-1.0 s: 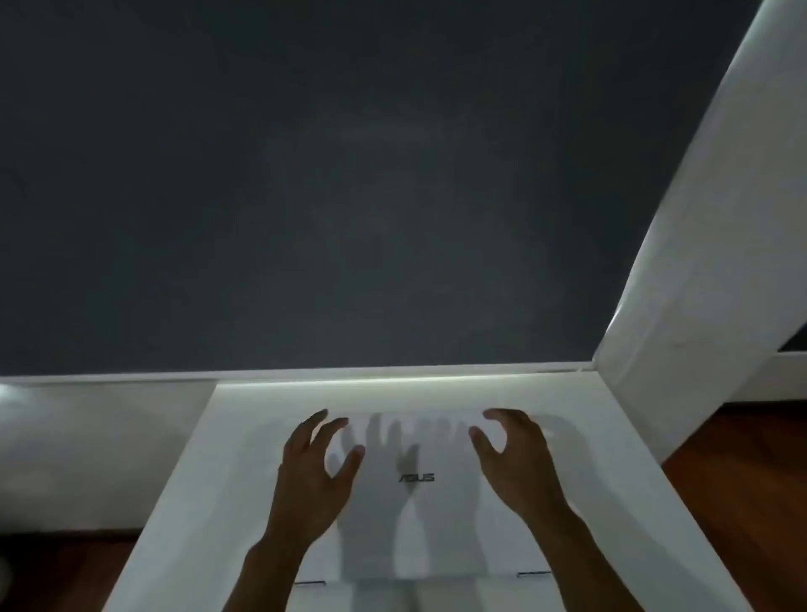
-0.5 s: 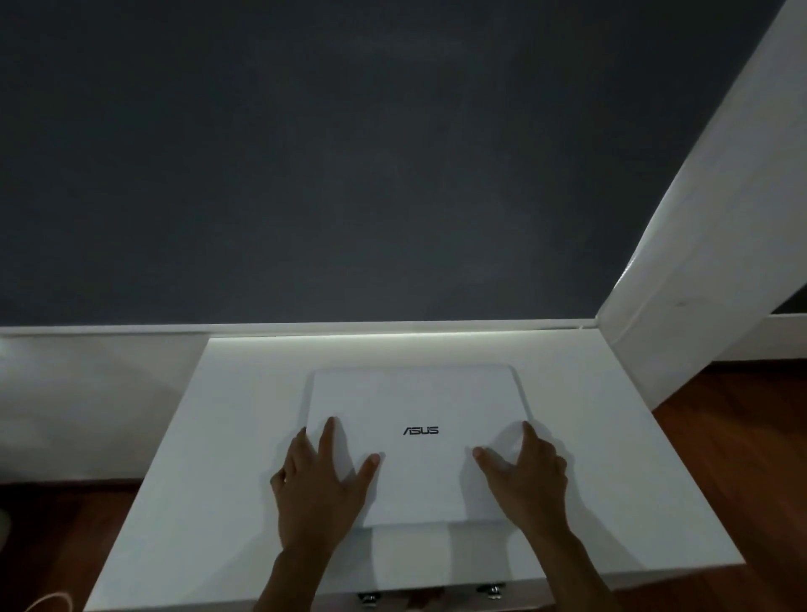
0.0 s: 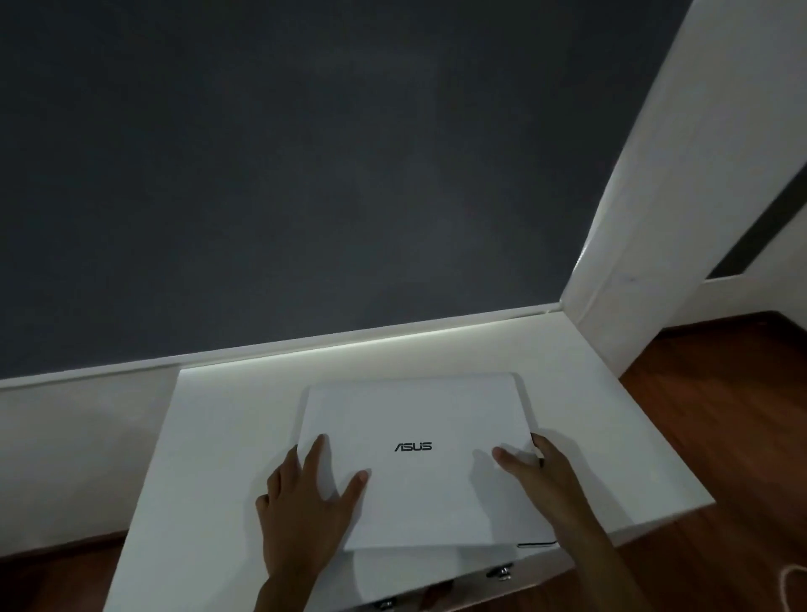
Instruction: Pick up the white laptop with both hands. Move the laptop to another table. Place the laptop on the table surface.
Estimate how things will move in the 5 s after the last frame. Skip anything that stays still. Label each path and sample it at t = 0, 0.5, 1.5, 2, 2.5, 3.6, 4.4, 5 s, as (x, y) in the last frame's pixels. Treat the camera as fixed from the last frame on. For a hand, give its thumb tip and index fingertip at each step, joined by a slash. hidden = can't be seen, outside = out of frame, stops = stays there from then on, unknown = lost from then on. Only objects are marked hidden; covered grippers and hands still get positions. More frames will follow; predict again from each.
white ASUS laptop: (416, 456) (479, 512) outside outside outside outside outside outside
left hand: (360, 473)/(317, 437) (409, 480)/(389, 453) outside outside outside outside outside outside
right hand: (493, 452)/(514, 434) (569, 553)/(601, 508) outside outside unknown

